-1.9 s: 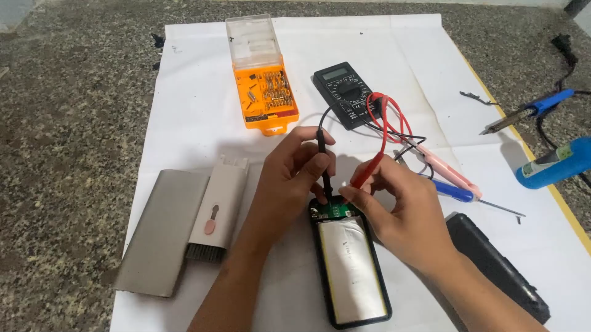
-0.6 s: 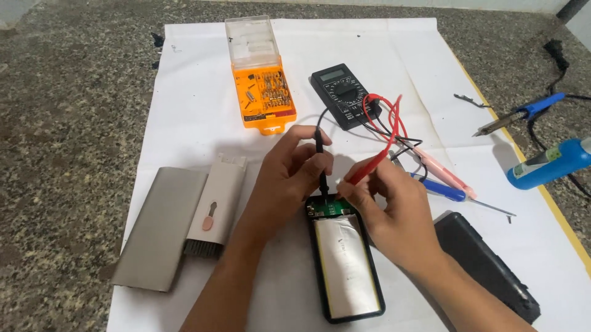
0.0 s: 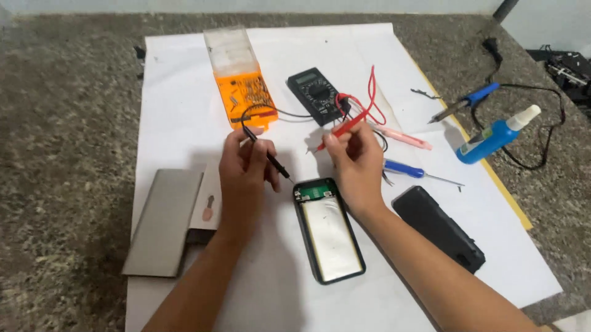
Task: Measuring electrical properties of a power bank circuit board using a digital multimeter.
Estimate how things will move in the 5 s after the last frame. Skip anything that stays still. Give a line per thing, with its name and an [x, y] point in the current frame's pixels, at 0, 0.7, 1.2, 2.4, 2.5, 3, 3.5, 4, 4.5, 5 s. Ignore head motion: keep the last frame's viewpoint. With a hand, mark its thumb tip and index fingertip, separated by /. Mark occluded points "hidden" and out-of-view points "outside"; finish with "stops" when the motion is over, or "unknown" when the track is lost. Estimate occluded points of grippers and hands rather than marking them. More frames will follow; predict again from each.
black multimeter probe: [268, 155] [287, 170] [294, 171] [298, 176] [297, 175] [298, 174] [297, 175] [299, 174] [304, 177] [309, 180]
red multimeter probe: [341, 131] [362, 173] [357, 176] [356, 173] stops
left hand: [263, 143]/[262, 136] [297, 160]/[292, 163] [310, 169]/[298, 170] [314, 173]/[305, 176] [313, 172]/[305, 175] [313, 171]/[305, 176] [313, 173]/[305, 175] [314, 175]/[306, 176] [315, 180]/[314, 178] [321, 186]/[329, 177]
right hand: [329, 138]/[336, 136] [354, 173]/[358, 175] [346, 178]/[354, 181] [339, 183]/[347, 184] [339, 184]/[346, 185] [338, 184]/[347, 184] [337, 184]/[347, 184] stops

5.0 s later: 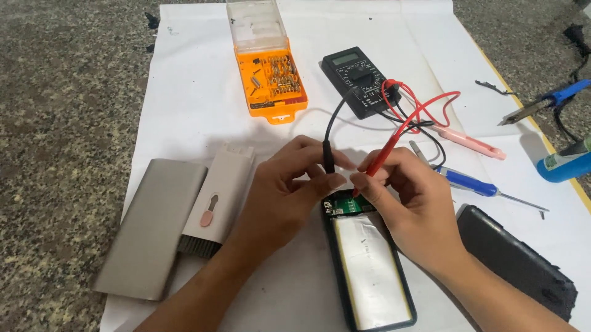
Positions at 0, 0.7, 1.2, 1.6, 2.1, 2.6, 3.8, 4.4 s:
black multimeter probe: [330, 170] [328, 167] [328, 167] [326, 167] [327, 166] [326, 167] [331, 168] [343, 176]
left hand: [342, 177]/[351, 167] [336, 175]/[355, 152] [335, 172]/[354, 152] [332, 170]/[356, 145] [333, 172]/[352, 154] [331, 172]/[351, 155] [339, 178]/[354, 149] [349, 184]/[342, 173]

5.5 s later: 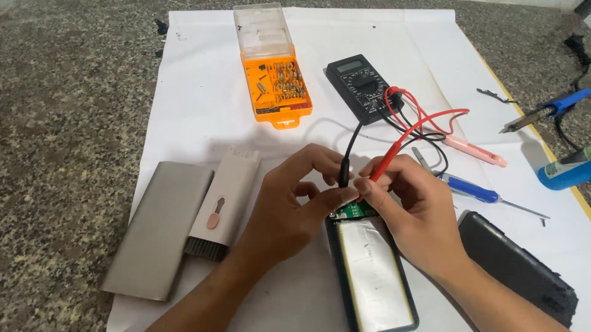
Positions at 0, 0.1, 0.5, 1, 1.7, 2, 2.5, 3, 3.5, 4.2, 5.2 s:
left hand: [354, 188]/[341, 188] [351, 187]/[347, 185] [354, 190]/[348, 186] [353, 190]/[343, 187] [350, 187]/[344, 185] [346, 188]/[350, 183] [354, 187]/[345, 186] [349, 190]/[355, 186] [349, 191]/[349, 186] [353, 189]/[340, 188] [349, 197]/[334, 190]

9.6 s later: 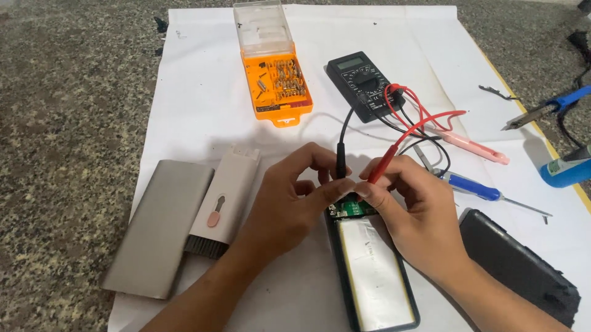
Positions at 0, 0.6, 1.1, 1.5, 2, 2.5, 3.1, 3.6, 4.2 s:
left hand: [349, 183]/[343, 179] [351, 183]/[344, 180] [352, 184]/[348, 178] [354, 182]/[350, 177] [350, 181]/[355, 175] [351, 183]/[355, 176] [350, 185]/[346, 183] [350, 184]/[351, 178] [353, 187]/[334, 188]

